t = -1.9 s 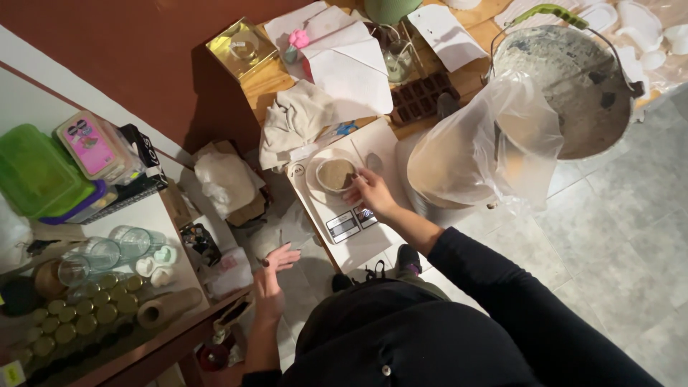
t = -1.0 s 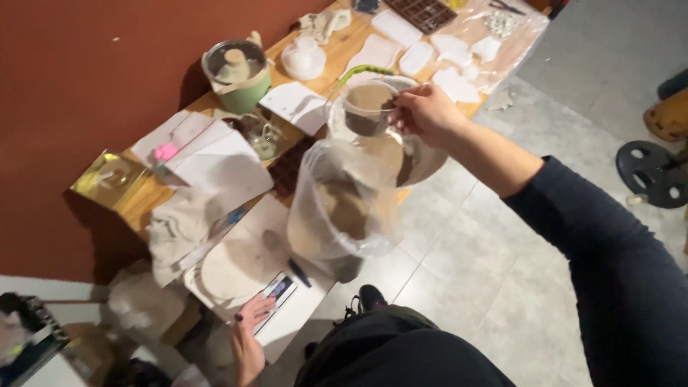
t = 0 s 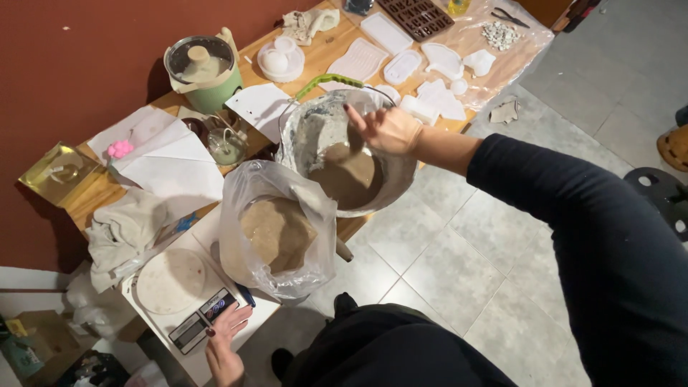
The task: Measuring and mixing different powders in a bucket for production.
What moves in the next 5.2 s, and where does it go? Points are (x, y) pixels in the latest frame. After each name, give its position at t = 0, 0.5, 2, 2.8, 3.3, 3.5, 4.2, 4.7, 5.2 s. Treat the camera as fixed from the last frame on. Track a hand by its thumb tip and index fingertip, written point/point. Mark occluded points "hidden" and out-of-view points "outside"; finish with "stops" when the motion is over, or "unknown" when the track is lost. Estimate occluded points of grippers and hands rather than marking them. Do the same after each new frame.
small clear plastic cup: (364, 121) (363, 130) (292, 224) hidden hidden hidden (301, 223) (289, 223) (290, 223)
clear plastic bag of sand: (277, 231) (277, 231) (297, 238) (304, 232) (310, 232) (312, 230) (300, 225) stops
left hand: (208, 329)/(235, 306) (212, 324)/(237, 304) (307, 307)/(248, 278) (332, 288)/(262, 271) (328, 295)/(259, 270) (326, 297)/(260, 268) (251, 297)/(218, 255) (235, 305)/(213, 266) (236, 302)/(216, 266)
right hand: (365, 132)/(349, 104) (375, 150)/(349, 132) (308, 239)/(294, 235) (303, 246)/(318, 231) (313, 240)/(317, 239) (307, 234)/(311, 241) (307, 227)/(300, 230) (309, 211)/(299, 207) (308, 210)/(300, 203)

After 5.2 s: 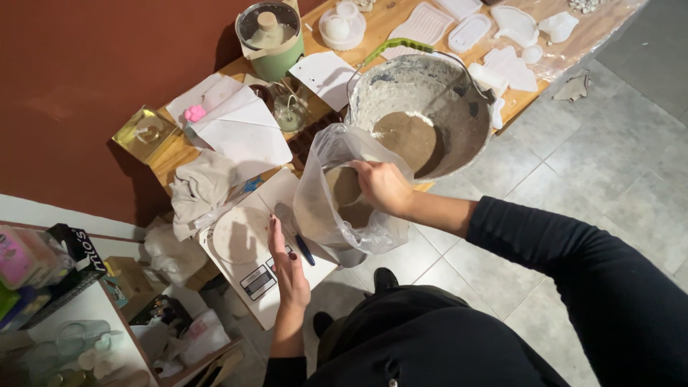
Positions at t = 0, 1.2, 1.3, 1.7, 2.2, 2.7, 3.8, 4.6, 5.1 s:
small clear plastic cup: (343, 186) (369, 163) (380, 144) (440, 91) (439, 70) hidden (343, 169) (436, 92) (436, 97)
left hand: (294, 253)/(275, 220) (292, 253)/(279, 222) (292, 253)/(280, 223) (287, 250)/(279, 224) (287, 245)/(285, 223) (290, 247)/(287, 225) (289, 250)/(288, 229) (289, 248)/(288, 227) (285, 246)/(283, 224)
right hand: (362, 174)/(354, 167) (394, 148)/(388, 158) (409, 129)/(403, 139) (454, 75)/(458, 79) (406, 91)/(407, 85) (430, 67)/(422, 55) (349, 172)/(352, 173) (455, 77)/(452, 69) (439, 86)/(444, 81)

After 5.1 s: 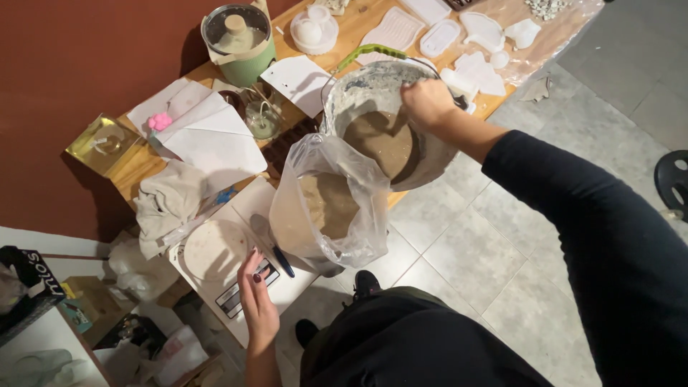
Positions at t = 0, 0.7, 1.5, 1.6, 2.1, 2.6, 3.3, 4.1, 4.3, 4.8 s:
small clear plastic cup: (404, 112) (373, 147) (356, 219) (360, 223) (383, 245) hidden hidden hidden hidden hidden
clear plastic bag of sand: (329, 204) (329, 204) (352, 216) (364, 227) (384, 247) (474, 357) (412, 275) hidden hidden hidden
trowel with wooden handle: hidden hidden (420, 235) (420, 235) (420, 235) (420, 235) (420, 235) (420, 235) (420, 235) (432, 201)
left hand: (256, 275)/(253, 251) (261, 274)/(259, 252) (351, 237)/(298, 202) (342, 229)/(327, 210) (338, 263)/(335, 259) (422, 375)/(430, 374) (411, 282)/(410, 281) (393, 256)/(392, 252) (398, 267)/(396, 263) (412, 296)/(411, 286)
right hand: (407, 102)/(411, 96) (399, 131)/(388, 125) (369, 188)/(380, 172) (369, 184)/(376, 180) (395, 198)/(403, 203) (475, 309)/(478, 313) (423, 256)/(424, 257) (419, 228)/(410, 229) (435, 225)/(425, 228) (451, 240)/(446, 247)

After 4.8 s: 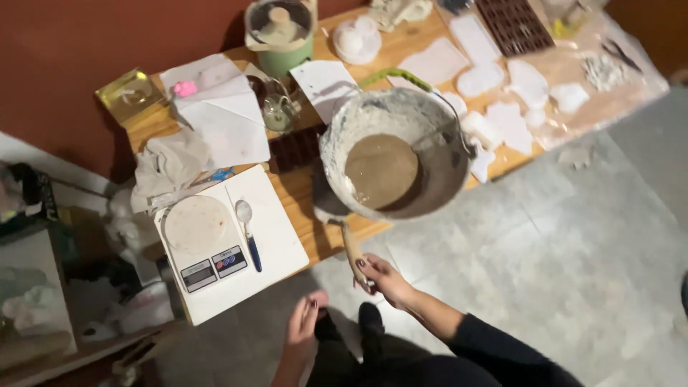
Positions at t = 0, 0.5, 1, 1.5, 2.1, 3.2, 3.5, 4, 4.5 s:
gray bucket with green handle: (394, 155) (394, 155) (410, 136) (395, 140) (385, 135) (366, 149) (368, 153) stops
trowel with wooden handle: (341, 224) (402, 220) (498, 73) (471, 54) (443, 48) (351, 65) (339, 100) (353, 83) (330, 116)
left hand: (314, 310)/(321, 300) (321, 223)/(329, 218) (356, 159)/(344, 160) (344, 164)/(341, 165) (345, 171)/(320, 168) (311, 125)/(288, 103) (309, 134)/(306, 134) stops
right hand: (361, 267)/(356, 273) (427, 311)/(400, 276) (495, 144)/(489, 125) (480, 129)/(468, 115) (467, 116)/(454, 103) (371, 97)/(372, 99) (356, 128)/(354, 129) (401, 108)/(396, 109) (352, 133)/(353, 135)

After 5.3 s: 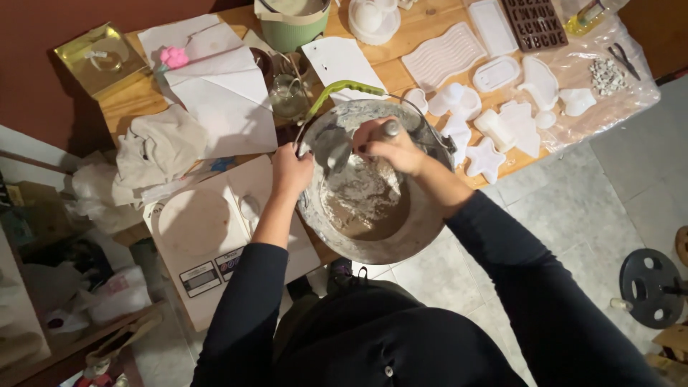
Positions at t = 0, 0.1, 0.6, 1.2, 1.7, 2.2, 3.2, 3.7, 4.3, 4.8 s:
trowel with wooden handle: (353, 145) (356, 146) (406, 173) (398, 149) (403, 187) (402, 216) (409, 185) (377, 164) (365, 152) (361, 140)
right hand: (370, 150)/(364, 152) (371, 146)/(365, 145) (426, 151)/(424, 166) (424, 142)/(421, 148) (425, 194)/(425, 189) (427, 231)/(426, 235) (438, 179)/(431, 175) (393, 164)/(390, 163) (389, 165)/(385, 163) (373, 153)/(372, 151)

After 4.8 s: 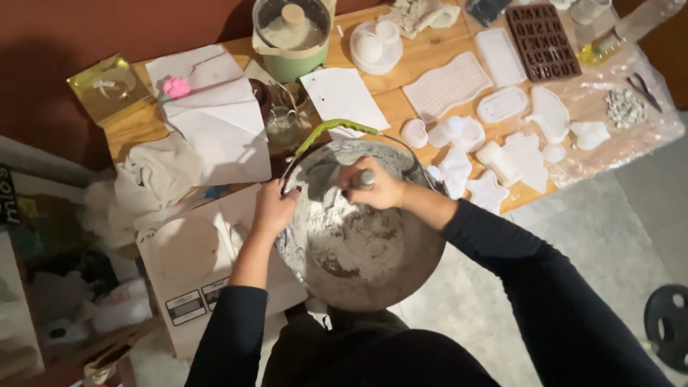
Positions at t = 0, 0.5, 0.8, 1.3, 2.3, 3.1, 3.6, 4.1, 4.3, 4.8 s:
gray bucket with green handle: (362, 224) (357, 213) (357, 218) (350, 218) stops
trowel with wooden handle: (337, 183) (379, 194) (338, 212) (390, 226) (354, 221) (378, 221) (345, 218) (376, 216) (360, 202) (382, 212)
left hand: (299, 189)/(293, 183) (296, 181)/(291, 180) (296, 185)/(293, 184) (295, 185)/(291, 186) (291, 179)/(285, 179) stops
right hand: (348, 197)/(347, 194) (388, 198)/(392, 193) (351, 233)/(338, 225) (407, 206)/(407, 206) (351, 233)/(354, 230) (425, 201)/(410, 211) (340, 244)/(345, 242) (403, 219)/(402, 216) (352, 216)/(354, 212) (378, 229)/(380, 223)

